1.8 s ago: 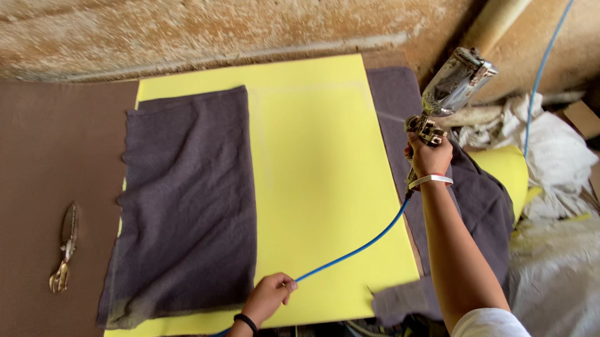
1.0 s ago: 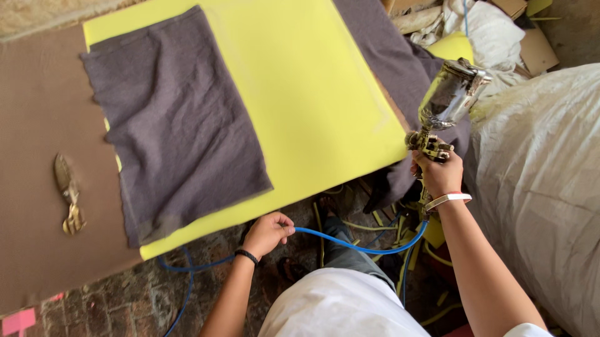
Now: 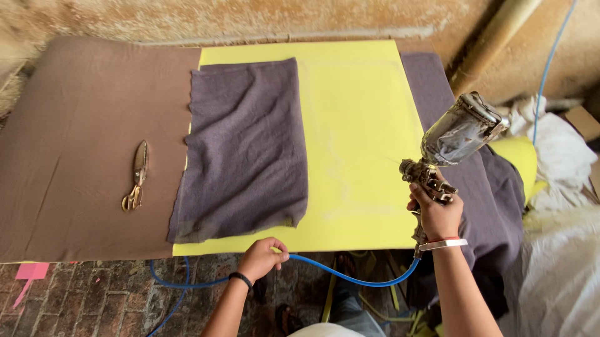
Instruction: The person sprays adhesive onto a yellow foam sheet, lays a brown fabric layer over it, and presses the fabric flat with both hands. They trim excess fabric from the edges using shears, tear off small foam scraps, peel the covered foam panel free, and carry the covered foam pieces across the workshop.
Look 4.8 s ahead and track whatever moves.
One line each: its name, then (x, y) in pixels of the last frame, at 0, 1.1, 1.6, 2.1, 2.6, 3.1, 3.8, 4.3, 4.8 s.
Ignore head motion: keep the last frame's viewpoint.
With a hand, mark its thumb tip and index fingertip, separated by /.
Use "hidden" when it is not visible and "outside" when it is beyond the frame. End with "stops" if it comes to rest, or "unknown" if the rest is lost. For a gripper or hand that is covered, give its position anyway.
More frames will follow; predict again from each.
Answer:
metal spray gun with cup: (442, 157) (476, 113) (484, 195) (469, 101) (390, 131) (225, 181) (36, 145) (2, 123) outside
blue air hose: (337, 274) (356, 244) (371, 297) (353, 240) (339, 254) (241, 308) (134, 299) (89, 280) (84, 264)
left hand: (287, 256)/(285, 254) (305, 238)/(303, 240) (328, 253)/(325, 248) (303, 241)/(300, 242) (285, 247)/(280, 244) (173, 309)/(176, 319) (60, 334)/outside (15, 291)/(23, 298) (44, 285)/(47, 290)
right hand: (413, 186)/(422, 170) (436, 151)/(450, 137) (451, 228)/(457, 219) (430, 142)/(442, 126) (387, 158)/(390, 153) (265, 184)/(264, 181) (130, 159)/(132, 158) (89, 142)/(99, 146) (73, 151)/(89, 150)

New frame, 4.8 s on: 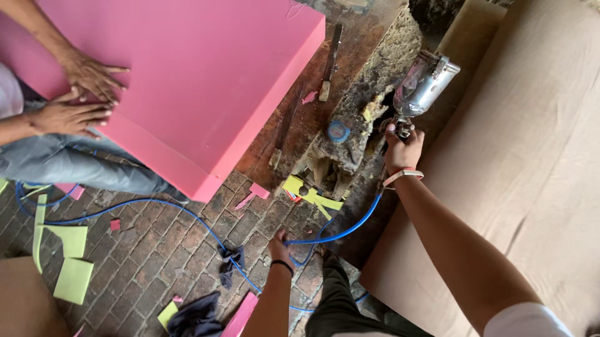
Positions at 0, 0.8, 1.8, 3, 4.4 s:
metal spray gun with cup: (412, 103) (389, 110) (389, 110) hidden hidden
blue air hose: (333, 238) (321, 224) stops
left hand: (281, 224)/(284, 233) (310, 210)/(311, 215) outside/(530, 322) outside outside
right hand: (390, 124)/(397, 126) (371, 169)/(382, 160) outside outside outside

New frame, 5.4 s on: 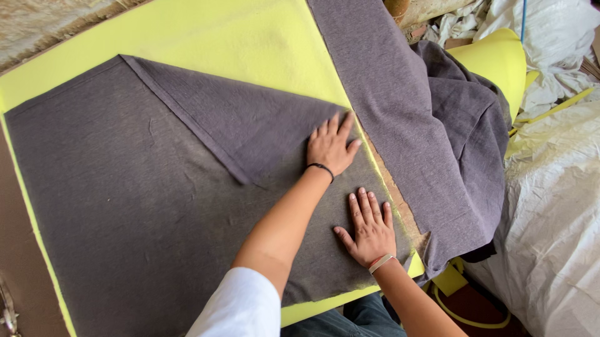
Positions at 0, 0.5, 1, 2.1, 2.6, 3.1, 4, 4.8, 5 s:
dark grey-purple fabric sheet: (202, 192) (202, 192) (232, 189) (232, 171) (232, 116) stops
left hand: (359, 140)/(350, 110) (336, 196)/(326, 166) (227, 172)/(192, 163) (251, 69)/(225, 47) (237, 63)/(225, 41) (248, 157)/(219, 135) (273, 170)/(246, 149) (373, 241)/(354, 209) (338, 238)/(315, 213)
right hand: (336, 227)/(353, 193) (336, 223)/(352, 189) (283, 169)/(279, 154) outside (251, 104)/(240, 69) (287, 30)/outside (304, 98)/(333, 64) (363, 214)/(384, 179) (357, 206)/(370, 171)

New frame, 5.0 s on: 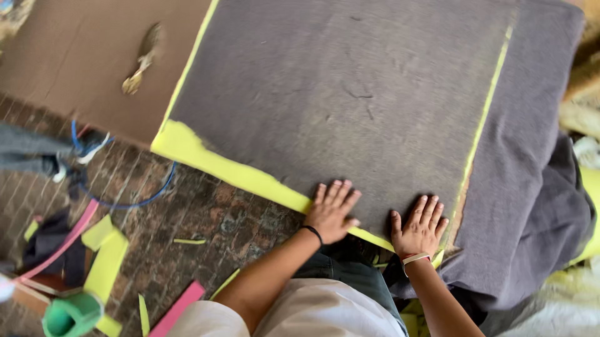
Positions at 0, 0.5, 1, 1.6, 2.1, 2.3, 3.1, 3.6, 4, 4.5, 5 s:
brass-handled shears: (142, 61) (142, 61) (142, 61) (161, 62) (187, 117) (203, 138) (344, 170) (412, 191) (483, 252) (477, 257) (459, 241)
left hand: (359, 220)/(357, 188) (279, 191)/(268, 180) (225, 163)/(217, 156) (216, 98)/(193, 85) (252, 142)/(251, 141) (259, 165)/(260, 159) (329, 204)/(322, 185) (341, 204)/(334, 190) (380, 235)/(384, 222) (401, 213)/(398, 211) (411, 201)/(407, 201)
right hand: (393, 211)/(426, 194) (304, 183)/(304, 154) (252, 169)/(250, 140) (254, 176)/(247, 147) (262, 170)/(262, 149) (265, 161)/(262, 164) (356, 185)/(357, 186) (412, 203)/(416, 213) (472, 275)/(496, 267) (478, 279)/(493, 262) (458, 254)/(473, 245)

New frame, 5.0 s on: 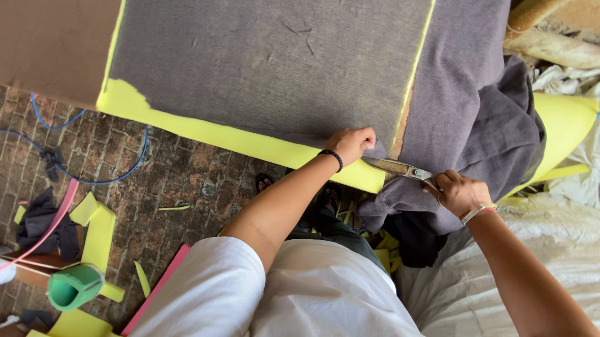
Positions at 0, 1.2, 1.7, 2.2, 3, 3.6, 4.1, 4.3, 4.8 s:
brass-handled shears: (412, 172) (337, 146) (322, 129) (328, 129) (326, 129) (305, 128) (261, 112) (261, 106) (228, 101)
narrow grey fabric strip: hidden (392, 133) (398, 122) (359, 98) (340, 107) (345, 107) (341, 104) (338, 104) (330, 93)
left hand: (373, 143)/(370, 143) (392, 121)/(390, 120) (399, 107)/(397, 105) (333, 98)/(322, 79) (293, 121)/(296, 116) (304, 118)/(306, 109) (312, 104)/(311, 104) (313, 102)/(310, 103) (312, 86)/(312, 88)
right hand: (421, 190)/(436, 180) (369, 161)/(380, 143) (335, 145)/(333, 126) (333, 138)/(332, 112) (342, 148)/(354, 129) (317, 142)/(334, 129) (300, 127)/(310, 115) (284, 123)/(296, 109) (258, 124)/(273, 108)

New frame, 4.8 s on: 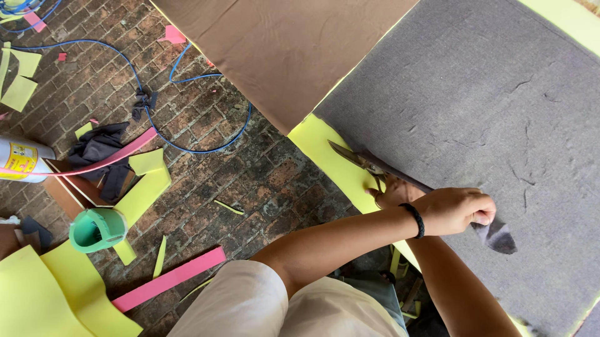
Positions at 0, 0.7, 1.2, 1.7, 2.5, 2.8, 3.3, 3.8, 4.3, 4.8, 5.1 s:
brass-handled shears: (366, 164) (367, 180) (297, 122) (231, 72) outside outside outside outside stops
narrow grey fabric strip: (487, 227) (372, 161) (231, 153) (170, 148) (152, 87) (158, 73) (175, 41) (199, 17) (239, 44) (252, 117) (253, 131)
left hand: (475, 212)/(476, 216) (313, 127)/(311, 123) (177, 142)/(170, 143) (158, 126)/(151, 114) (147, 77)/(146, 75) (156, 60)/(155, 56) (182, 33)/(185, 33) (202, 10)/(207, 12) (222, 24)/(219, 39) (242, 103)/(245, 105) (262, 114)/(272, 115)
right hand: (369, 191)/(389, 184) (357, 194)/(374, 199) (310, 151)/(326, 162) (255, 104)/(266, 118) (222, 43)/(225, 50) (224, 31)/(227, 38) outside (209, 9)/(191, 16) (256, 45)/(252, 48) (245, 111)/(254, 121) (264, 115)/(271, 118)

